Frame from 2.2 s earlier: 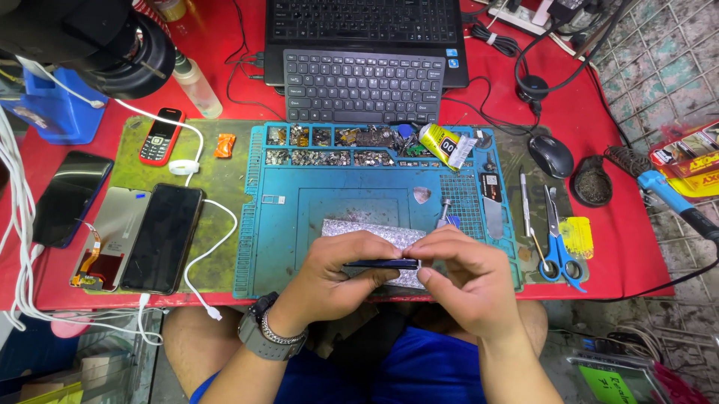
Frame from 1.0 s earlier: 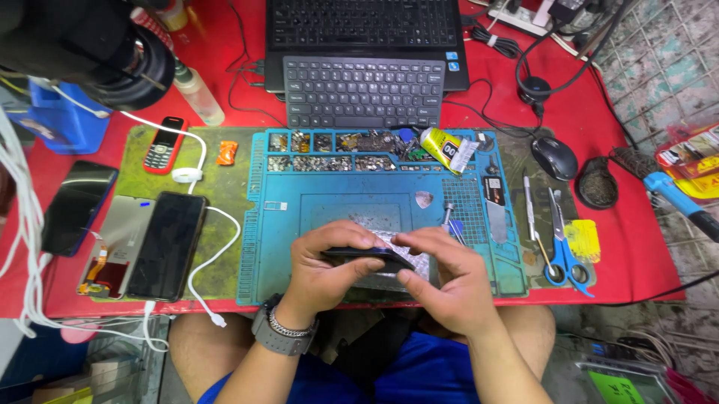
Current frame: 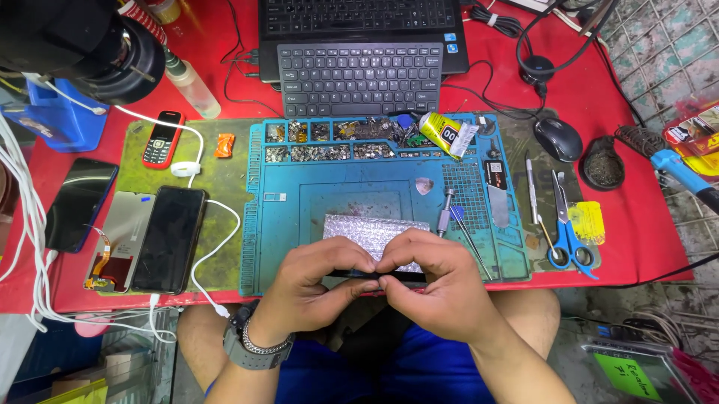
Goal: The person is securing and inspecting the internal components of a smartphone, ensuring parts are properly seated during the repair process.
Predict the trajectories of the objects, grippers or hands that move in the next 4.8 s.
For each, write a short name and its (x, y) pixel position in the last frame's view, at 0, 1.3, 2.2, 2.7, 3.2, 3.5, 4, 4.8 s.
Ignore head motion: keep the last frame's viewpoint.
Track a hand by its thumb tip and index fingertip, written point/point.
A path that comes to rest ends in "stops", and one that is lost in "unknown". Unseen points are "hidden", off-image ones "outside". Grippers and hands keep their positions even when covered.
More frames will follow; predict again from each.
dark blue smartphone with black screen: (375, 276) (376, 276) (386, 228) (380, 234) (391, 243) (391, 243) (394, 244) (414, 234)
left hand: (375, 284)/(372, 272) (366, 283)/(365, 275) (356, 243)/(341, 223) (394, 243)/(385, 224) (404, 247)/(400, 238) (404, 246)/(401, 237) (405, 244)/(404, 237) (416, 240)/(401, 222)
right hand: (381, 277)/(375, 269) (394, 276)/(388, 271) (423, 237)/(425, 218) (407, 248)/(403, 224) (422, 249)/(415, 236) (425, 247)/(418, 240) (426, 249)/(419, 242) (442, 237)/(437, 217)

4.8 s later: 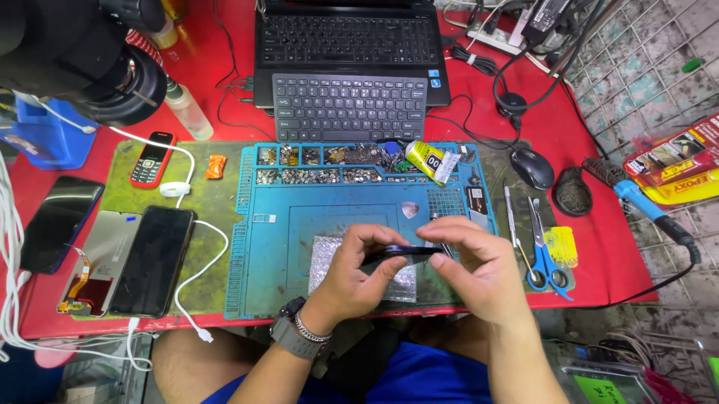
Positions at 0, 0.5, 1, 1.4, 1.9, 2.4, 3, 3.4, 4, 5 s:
dark blue smartphone with black screen: (402, 254) (416, 261) (412, 258) (410, 249) (412, 249) (411, 253) (398, 264) (367, 267) (357, 267) (378, 270)
left hand: (404, 260)/(390, 242) (418, 269)/(413, 256) (413, 263)/(410, 252) (408, 252)/(405, 246) (407, 255)/(407, 243) (408, 255)/(408, 249) (380, 266)/(383, 263) (357, 267)/(357, 266) (334, 268)/(336, 258) (375, 281)/(367, 255)
right hand: (429, 257)/(424, 237) (426, 265)/(422, 254) (422, 262)/(416, 255) (419, 251)/(413, 245) (428, 253)/(425, 234) (416, 256)/(412, 248) (413, 268)/(413, 256) (374, 267)/(373, 263) (375, 271)/(375, 257) (385, 275)/(395, 266)

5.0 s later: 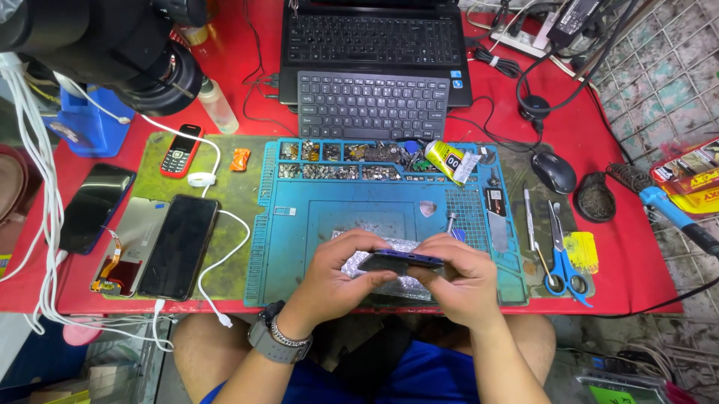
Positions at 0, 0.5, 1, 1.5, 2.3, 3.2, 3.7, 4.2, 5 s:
dark blue smartphone with black screen: (399, 264) (397, 265) (392, 266) (384, 291) (346, 300) (361, 310) (364, 287) (360, 267) (360, 268)
left hand: (395, 274)/(389, 249) (401, 268)/(399, 255) (396, 270)/(394, 260) (377, 297)/(375, 284) (347, 312)/(342, 291) (363, 316)/(358, 306) (355, 295)/(348, 280) (361, 273)/(350, 261) (338, 268)/(327, 256)
right hand: (405, 269)/(415, 261) (408, 270)/(413, 257) (403, 270)/(404, 264) (387, 301)/(387, 283) (367, 310)/(369, 291) (369, 309)/(364, 306) (371, 292)/(364, 278) (374, 267)/(369, 264) (389, 269)/(386, 264)

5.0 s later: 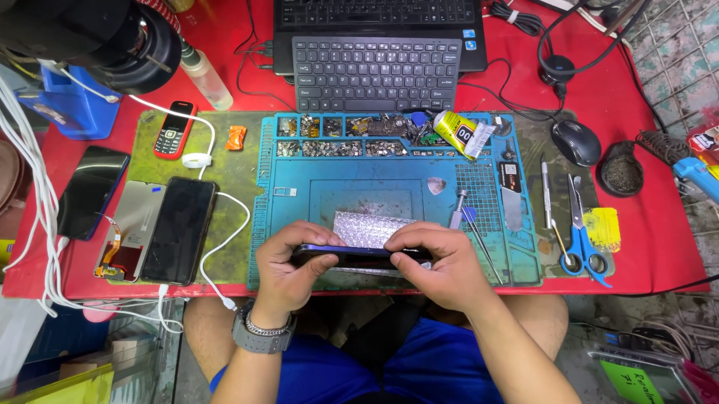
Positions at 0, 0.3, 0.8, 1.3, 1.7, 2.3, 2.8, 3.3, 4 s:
dark blue smartphone with black screen: (361, 256) (363, 260) (361, 259) (387, 236) (367, 272) (365, 280) (363, 281) (366, 282) (369, 285)
left hand: (337, 256)/(325, 244) (342, 257)/(329, 246) (328, 261)/(312, 248) (338, 246)/(324, 228) (362, 250)/(364, 235) (366, 261)/(371, 237) (368, 263)/(370, 243) (373, 265)/(378, 247) (377, 268)/(384, 249)
right hand: (392, 256)/(389, 250) (392, 262)/(391, 256) (418, 270)/(417, 255) (414, 249)/(419, 244) (404, 264)/(396, 265) (393, 291)/(391, 286) (393, 295)/(392, 291) (393, 300)/(394, 298) (397, 304)/(397, 302)

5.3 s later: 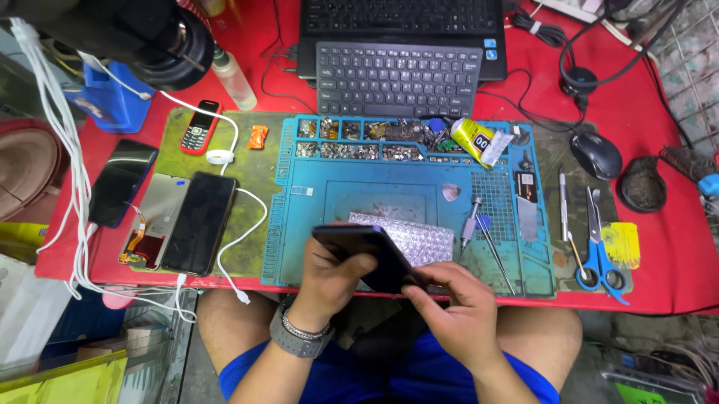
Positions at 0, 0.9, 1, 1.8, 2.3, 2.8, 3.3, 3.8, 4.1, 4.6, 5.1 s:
dark blue smartphone with black screen: (370, 259) (488, 274) (520, 282) (444, 254) (425, 262) (420, 258) (421, 258) (402, 275) (396, 275) (397, 272) (394, 267)
left hand: (374, 255)/(369, 234) (492, 285)/(489, 268) (514, 299)/(509, 275) (423, 257)/(421, 246) (407, 268)/(402, 254) (394, 264)/(387, 252) (402, 271)/(399, 257) (399, 272)/(401, 264) (391, 274)/(398, 260) (390, 272)/(398, 260) (391, 268)/(394, 250)
right hand: (407, 287)/(415, 272) (508, 270)/(518, 262) (553, 285)/(557, 279) (450, 266)/(459, 249) (442, 278)/(452, 258) (444, 264)/(452, 244) (427, 262)/(432, 257) (438, 260)/(418, 251) (431, 286)/(415, 273) (429, 294)/(415, 278) (422, 299)/(417, 272)

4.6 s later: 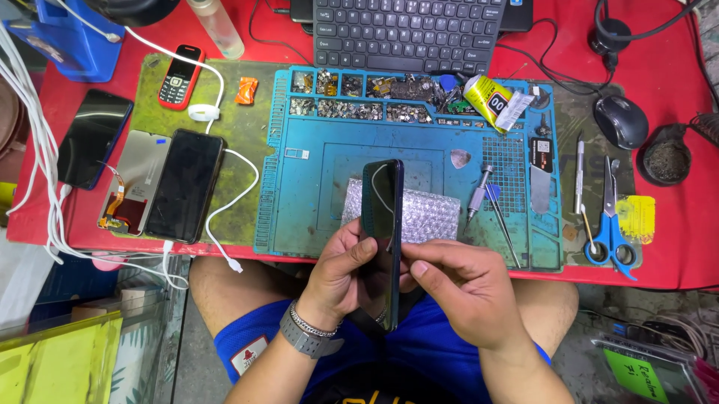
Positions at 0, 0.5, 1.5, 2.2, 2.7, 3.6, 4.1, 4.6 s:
dark blue smartphone with black screen: (382, 242) (379, 237) (364, 249) (375, 252) (395, 260) (340, 261) (342, 258) (355, 244)
left hand: (374, 242)/(385, 229) (376, 238)/(381, 218) (370, 253)/(377, 245) (394, 261)/(387, 247) (403, 275)/(395, 261) (319, 250)/(327, 233) (328, 242)/(336, 226) (340, 228)/(358, 230)
right hand: (416, 268)/(401, 250) (408, 273)/(404, 244) (390, 286)/(399, 271) (410, 277)/(419, 252) (424, 267)/(430, 247) (363, 301)/(377, 291) (368, 299)/(377, 285) (375, 282)/(376, 266)

